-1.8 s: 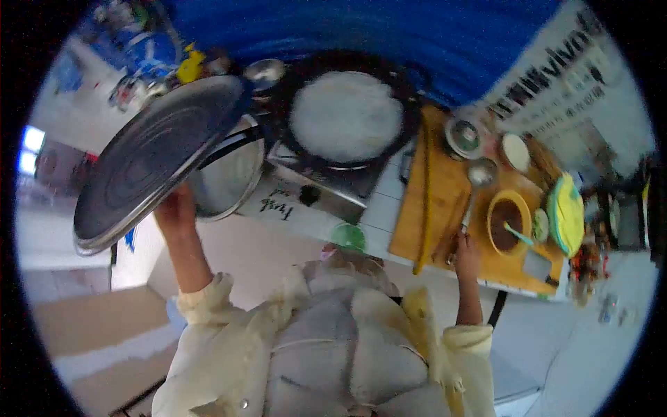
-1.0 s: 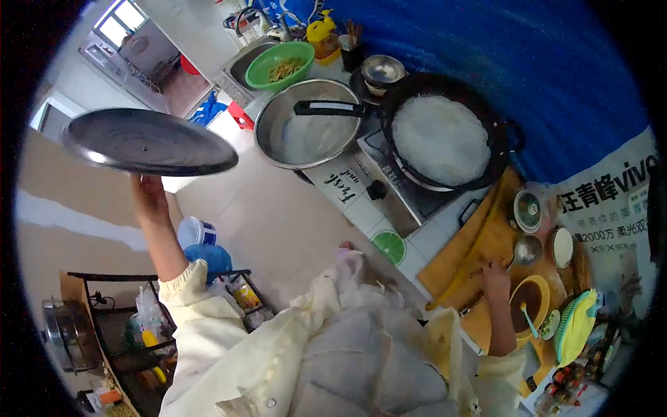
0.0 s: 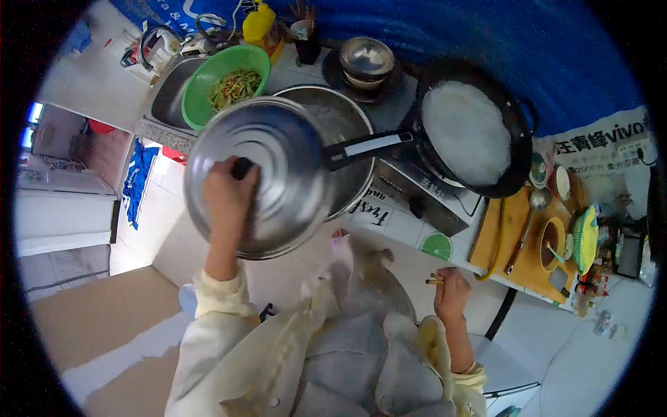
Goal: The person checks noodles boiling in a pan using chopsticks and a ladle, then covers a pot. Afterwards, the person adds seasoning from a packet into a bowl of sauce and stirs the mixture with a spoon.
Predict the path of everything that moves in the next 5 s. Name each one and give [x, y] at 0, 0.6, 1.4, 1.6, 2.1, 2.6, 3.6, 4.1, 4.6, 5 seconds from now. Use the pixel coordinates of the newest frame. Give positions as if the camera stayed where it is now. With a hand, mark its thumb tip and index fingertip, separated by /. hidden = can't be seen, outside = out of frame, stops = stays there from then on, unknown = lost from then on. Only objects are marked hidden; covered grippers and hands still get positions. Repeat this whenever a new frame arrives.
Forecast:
steel pot lid with black knob: [258, 177] [305, 154] stops
pair of wooden chopsticks: [438, 279] [451, 281] [418, 215] [423, 213] [425, 208] [428, 208] [464, 266] [553, 315] [488, 174] [509, 126]
left hand: [255, 171]/[238, 160] [311, 141]/[296, 137] [293, 299]/[296, 296] [290, 299]/[292, 295] [289, 300]/[291, 296] [291, 304]/[293, 299] [278, 283]/[281, 278] [387, 293]/[392, 287] [406, 245]/[411, 238] [405, 227]/[409, 221]
right hand: [437, 284]/[440, 274] [445, 283]/[447, 278] [420, 219]/[430, 211] [425, 217]/[431, 211] [425, 211]/[432, 213] [427, 215]/[434, 215] [470, 254]/[470, 250] [561, 306]/[557, 291] [490, 176]/[486, 167] [508, 134]/[507, 124]

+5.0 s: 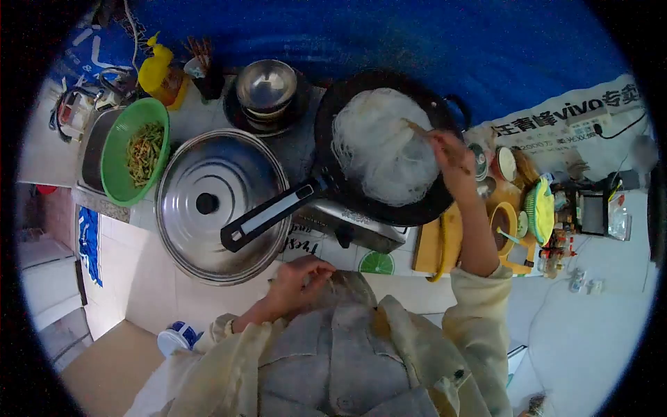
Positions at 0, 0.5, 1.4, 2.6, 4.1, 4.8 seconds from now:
pair of wooden chopsticks: [432, 139] [432, 132] [461, 202] [439, 195] [471, 246] [539, 285]
steel ladle with wooden handle: [485, 191] [485, 191] [485, 191] [485, 191] [485, 191] [464, 211]
left hand: [327, 277]/[330, 269] [360, 281]/[361, 275] [381, 286]/[382, 278] [365, 286]/[367, 279] [439, 287]/[434, 280] [476, 248]/[467, 247]
right hand: [432, 149]/[430, 137] [435, 126]/[428, 127] [467, 199]/[459, 194] [443, 196]/[440, 191] [475, 249]/[477, 251] [551, 283]/[543, 288]

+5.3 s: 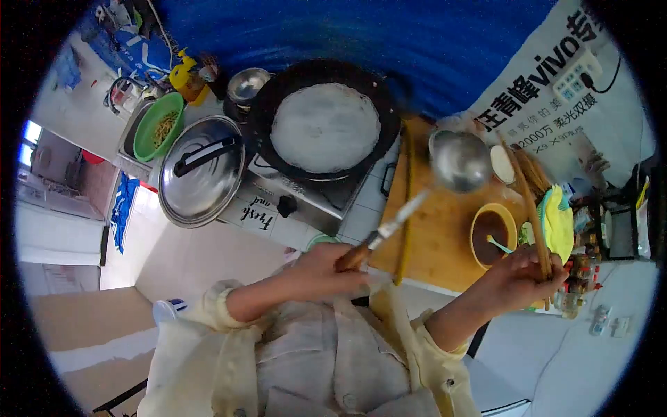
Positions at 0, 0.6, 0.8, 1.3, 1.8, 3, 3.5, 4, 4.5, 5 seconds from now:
pair of wooden chopsticks: [532, 214] [373, 158] [363, 157] [359, 133] [350, 124] [414, 78] [384, 102] [395, 196] [384, 203] [388, 180]
steel ladle with wooden handle: [411, 208] [233, 143] [225, 142] [223, 135] [223, 136] [224, 161] [214, 171] [205, 193] [219, 209] [217, 204]
small strand of white noodle: hidden hidden hidden hidden hidden [335, 65] [303, 102] [277, 147] [278, 154] [293, 150]
left hand: [367, 282]/[348, 274] [214, 207]/[215, 216] [206, 201]/[208, 209] [205, 191]/[207, 199] [205, 195]/[208, 202] [204, 211]/[214, 217] [182, 225]/[199, 232] [133, 284]/[159, 274] [128, 317]/[152, 304] [134, 307]/[155, 285]
right hand: [564, 279]/[552, 261] [387, 160]/[384, 158] [369, 159]/[367, 156] [359, 131]/[358, 126] [349, 121]/[346, 119] [450, 92]/[428, 85] [445, 118]/[426, 109] [445, 221]/[436, 205] [434, 221]/[423, 208] [439, 210]/[420, 193]

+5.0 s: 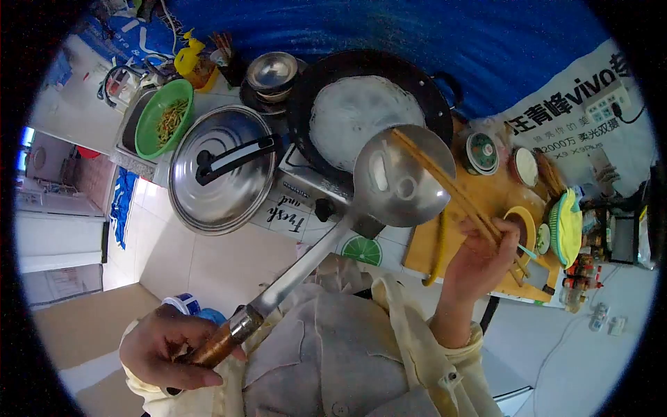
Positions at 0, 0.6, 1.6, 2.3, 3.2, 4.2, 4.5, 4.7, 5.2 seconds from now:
pair of wooden chopsticks: [466, 206] [482, 241] [502, 195] [493, 229] [465, 227] [503, 229] [505, 272] [500, 310] [492, 271]
steel ladle with wooden handle: [315, 256] [311, 251] [308, 254] [311, 264] [330, 284] [316, 285] [307, 307] [301, 323] [310, 330]
small strand of white noodle: [391, 178] [377, 176] [384, 156] [390, 192] [382, 226] [425, 218] [447, 287] [426, 306] [417, 267]
left hand: [209, 386]/[230, 356] [209, 382]/[228, 349] [207, 375]/[229, 345] [200, 385]/[225, 361] [223, 399]/[245, 370] [180, 383]/[192, 373] [169, 399]/[177, 397] [163, 402]/[164, 401] outside/[160, 415]
right hand: [512, 241]/[497, 224] [523, 260]/[510, 248] [578, 262]/[560, 243] [545, 247]/[532, 235] [521, 235]/[504, 228] [549, 235]/[543, 223] [556, 247]/[546, 251] [560, 259]/[548, 267] [555, 258]/[548, 254]

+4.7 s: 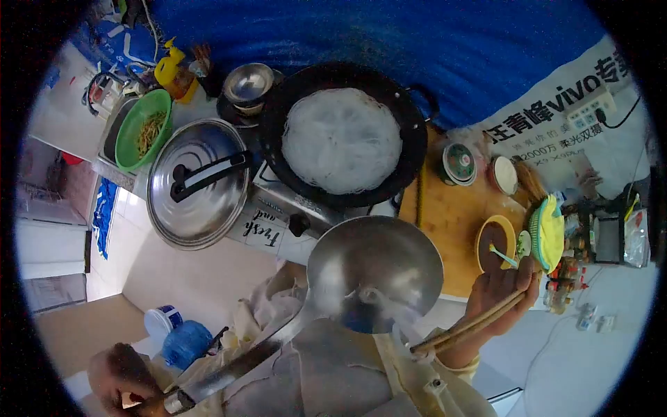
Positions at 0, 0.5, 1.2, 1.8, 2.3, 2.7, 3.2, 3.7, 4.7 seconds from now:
pair of wooden chopsticks: [474, 325] [467, 286] [482, 356] [484, 348] [464, 354] [474, 357] [464, 361] [462, 350] [460, 348]
steel ladle with wooden handle: [273, 341] [282, 348] [293, 364] [294, 370] [290, 372] [292, 371] [290, 367] [289, 362] [283, 358]
small strand of white noodle: [398, 323] [389, 283] [396, 375] [394, 375] [388, 353] [379, 358] [368, 375] [379, 366] [369, 339]
left hand: [148, 416]/[148, 416] outside outside outside/[157, 410] outside/[151, 411] outside/[158, 412] outside/[147, 412] outside/[154, 413] outside/[164, 402]
right hand: [538, 273]/[524, 282] [532, 271]/[525, 268] [542, 290]/[526, 302] [543, 269]/[530, 277] [547, 282]/[525, 303] [547, 295]/[522, 318] [543, 294]/[521, 315] [545, 290]/[522, 312] [540, 287]/[522, 303]

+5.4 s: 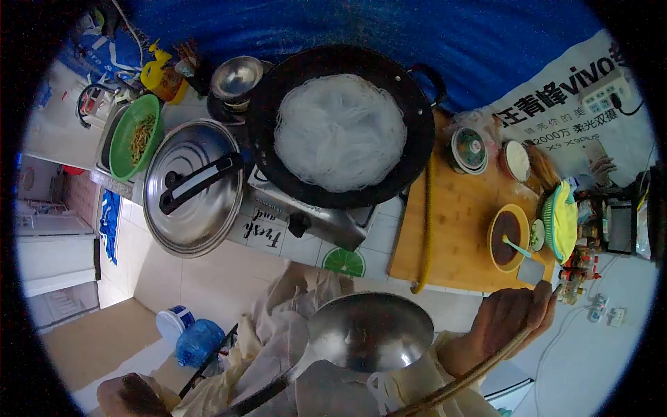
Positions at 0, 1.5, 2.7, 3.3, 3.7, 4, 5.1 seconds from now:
steel pot lid with black knob: [192, 187] [192, 187] [192, 187] [192, 187] [189, 188] [189, 188] [117, 234]
pair of wooden chopsticks: [482, 368] [519, 333] [421, 207] [303, 154] [390, 84] [386, 110] [388, 121]
steel ladle with wooden handle: [283, 382] [449, 222] [421, 239] stops
mass of white noodles: [340, 132] [340, 132] [340, 132] [340, 132] [351, 125] [347, 135] [340, 130]
left hand: outside [413, 249]/[410, 238] [303, 278]/[306, 269] [167, 196]/[157, 182] [177, 190]/[167, 170] [179, 190]/[172, 172] [100, 254]/[88, 240]
right hand: [556, 290]/[536, 299] [533, 333]/[529, 336] [460, 245]/[445, 218] [313, 157]/[312, 152] [395, 84]/[396, 84] [387, 97]/[383, 103] [383, 123]/[379, 118]

